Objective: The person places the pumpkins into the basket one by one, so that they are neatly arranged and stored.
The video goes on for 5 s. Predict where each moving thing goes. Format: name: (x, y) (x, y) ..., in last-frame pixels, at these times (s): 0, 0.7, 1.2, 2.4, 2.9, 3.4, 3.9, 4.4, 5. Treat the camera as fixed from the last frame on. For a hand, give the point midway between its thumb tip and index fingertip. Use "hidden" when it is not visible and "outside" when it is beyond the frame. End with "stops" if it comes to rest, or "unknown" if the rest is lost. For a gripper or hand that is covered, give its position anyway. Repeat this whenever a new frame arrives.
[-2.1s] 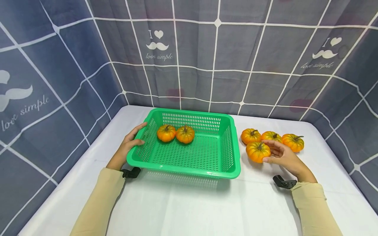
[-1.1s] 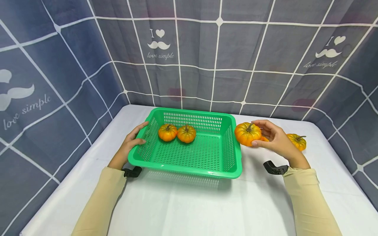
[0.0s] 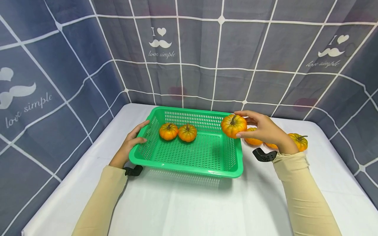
small orange pumpkin: (234, 126) (224, 127) (216, 126) (208, 132) (206, 135) stops
right hand: (235, 125) (224, 126) (216, 125) (207, 129) (206, 133) (207, 133) (208, 131) (211, 125) (218, 123)

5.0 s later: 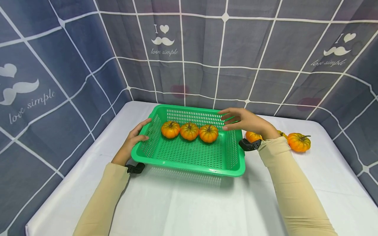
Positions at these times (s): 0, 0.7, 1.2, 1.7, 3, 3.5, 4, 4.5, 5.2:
right hand: (221, 122) (234, 120) (244, 123) (260, 123) (308, 127) (316, 134) (316, 139) (309, 141) (308, 143)

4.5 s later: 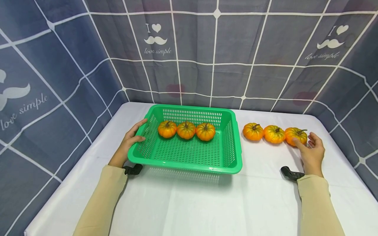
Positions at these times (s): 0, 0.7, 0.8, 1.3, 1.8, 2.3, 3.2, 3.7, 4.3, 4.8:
small orange pumpkin: (296, 137) (297, 137) (297, 137) (299, 136) (302, 132) (299, 127) (288, 119) (278, 118) (265, 121) (255, 123)
right hand: (306, 136) (305, 138) (305, 138) (307, 137) (308, 132) (305, 127) (293, 119) (284, 118) (270, 121) (260, 123)

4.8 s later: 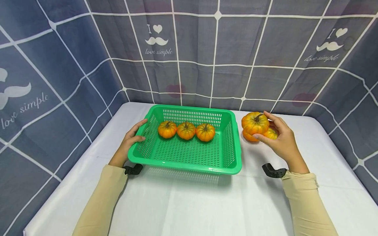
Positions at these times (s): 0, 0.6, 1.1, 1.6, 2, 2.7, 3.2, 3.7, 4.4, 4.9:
small orange pumpkin: (255, 124) (245, 130) (237, 132) (226, 132) (215, 132) (199, 138) (192, 141) (186, 143) (178, 149) (170, 149)
right hand: (260, 124) (249, 130) (239, 132) (227, 131) (216, 131) (199, 137) (191, 141) (185, 143) (176, 149) (169, 148)

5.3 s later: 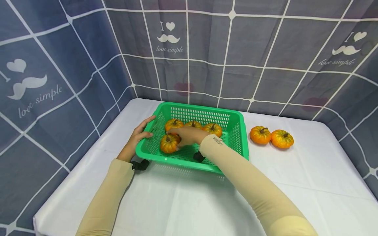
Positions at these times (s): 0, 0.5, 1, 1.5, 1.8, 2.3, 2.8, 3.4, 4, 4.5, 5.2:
right hand: (169, 142) (167, 141) (171, 139) (182, 137) (186, 135) (193, 129) (204, 125) (223, 119) (243, 118) (257, 120) (275, 125)

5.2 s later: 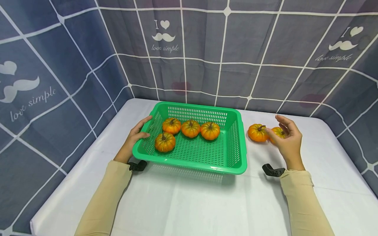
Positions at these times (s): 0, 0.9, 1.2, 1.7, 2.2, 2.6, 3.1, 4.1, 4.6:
small orange pumpkin: (278, 134) (278, 134) (278, 134) (278, 134) (282, 138) (283, 138) (286, 134) (284, 127) (279, 125)
right hand: (272, 123) (290, 128) (291, 131) (287, 135) (286, 136) (288, 136) (290, 133) (285, 126) (278, 123)

